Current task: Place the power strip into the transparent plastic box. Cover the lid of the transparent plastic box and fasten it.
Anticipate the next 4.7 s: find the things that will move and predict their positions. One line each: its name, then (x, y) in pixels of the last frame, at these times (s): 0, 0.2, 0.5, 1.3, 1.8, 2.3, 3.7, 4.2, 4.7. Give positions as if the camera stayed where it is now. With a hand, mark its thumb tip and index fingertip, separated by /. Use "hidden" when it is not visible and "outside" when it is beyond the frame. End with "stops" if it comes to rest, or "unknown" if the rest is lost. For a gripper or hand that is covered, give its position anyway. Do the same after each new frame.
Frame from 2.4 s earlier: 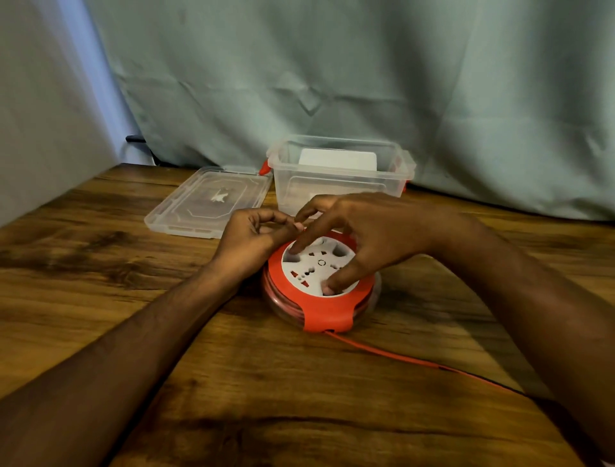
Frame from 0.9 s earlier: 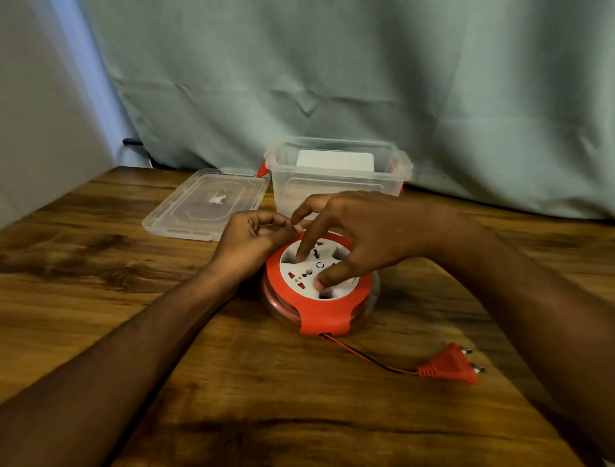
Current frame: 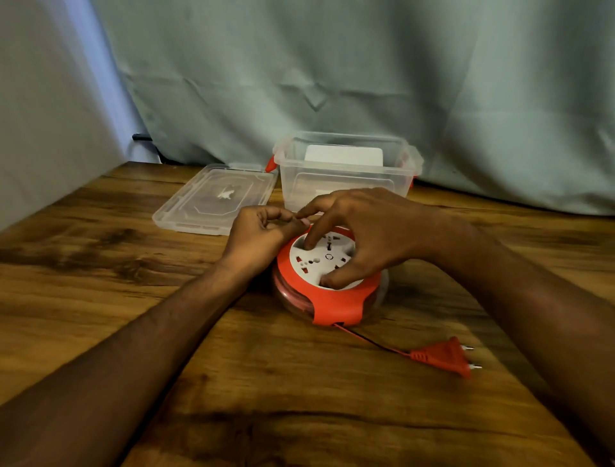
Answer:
round red and white power strip: (329, 268) (330, 267) (331, 267) (355, 340) (366, 363) (367, 361) (334, 192) (328, 194) (330, 221)
transparent plastic box: (346, 173) (346, 173) (346, 173) (346, 173) (345, 199) (344, 211) (338, 239) stops
left hand: (304, 222)/(305, 224) (304, 222)/(306, 222) (302, 220)/(303, 221) (348, 268)/(355, 261) (360, 303)/(374, 276) (358, 299)/(373, 264) (324, 160)/(324, 133) (315, 138)/(296, 152) (280, 160)/(281, 152)
right hand: (318, 280)/(299, 247) (301, 271)/(315, 244) (289, 249)/(333, 226) (350, 188)/(351, 159) (364, 205)/(351, 190) (348, 174)/(356, 174) (397, 172)/(403, 158) (401, 173)/(410, 149) (403, 173)/(410, 150)

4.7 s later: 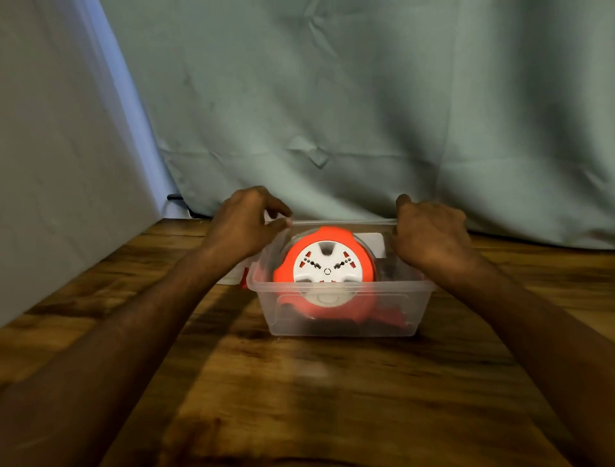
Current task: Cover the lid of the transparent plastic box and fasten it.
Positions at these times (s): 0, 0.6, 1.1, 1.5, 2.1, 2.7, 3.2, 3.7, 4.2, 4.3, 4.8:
round red and white power strip: (327, 273) (327, 273) (327, 273) (327, 273) (332, 274) (330, 268) (328, 267) (327, 267) (328, 266) (327, 267) (326, 258)
transparent plastic lid: (234, 272) (241, 240) (285, 148) (330, 229) (341, 252) (339, 244) (338, 244) (337, 243) (340, 244) (340, 246) (325, 230)
left hand: (287, 219)/(288, 211) (246, 249)/(243, 242) (186, 77)/(212, 96) (249, 188)/(259, 207) (294, 219)/(281, 210) (281, 217)/(281, 218) (281, 215)/(280, 212) (286, 213)/(280, 207) (283, 211)/(257, 215) (279, 210)/(259, 212) (313, 236)/(304, 237)
right hand: (399, 223)/(404, 202) (400, 226)/(407, 209) (386, 145)/(397, 121) (357, 224)/(361, 192) (356, 232)/(356, 219) (389, 211)/(406, 213) (376, 219)/(395, 241) (388, 212)/(430, 216) (400, 214)/(425, 215) (398, 217)/(426, 217) (339, 262)/(368, 246)

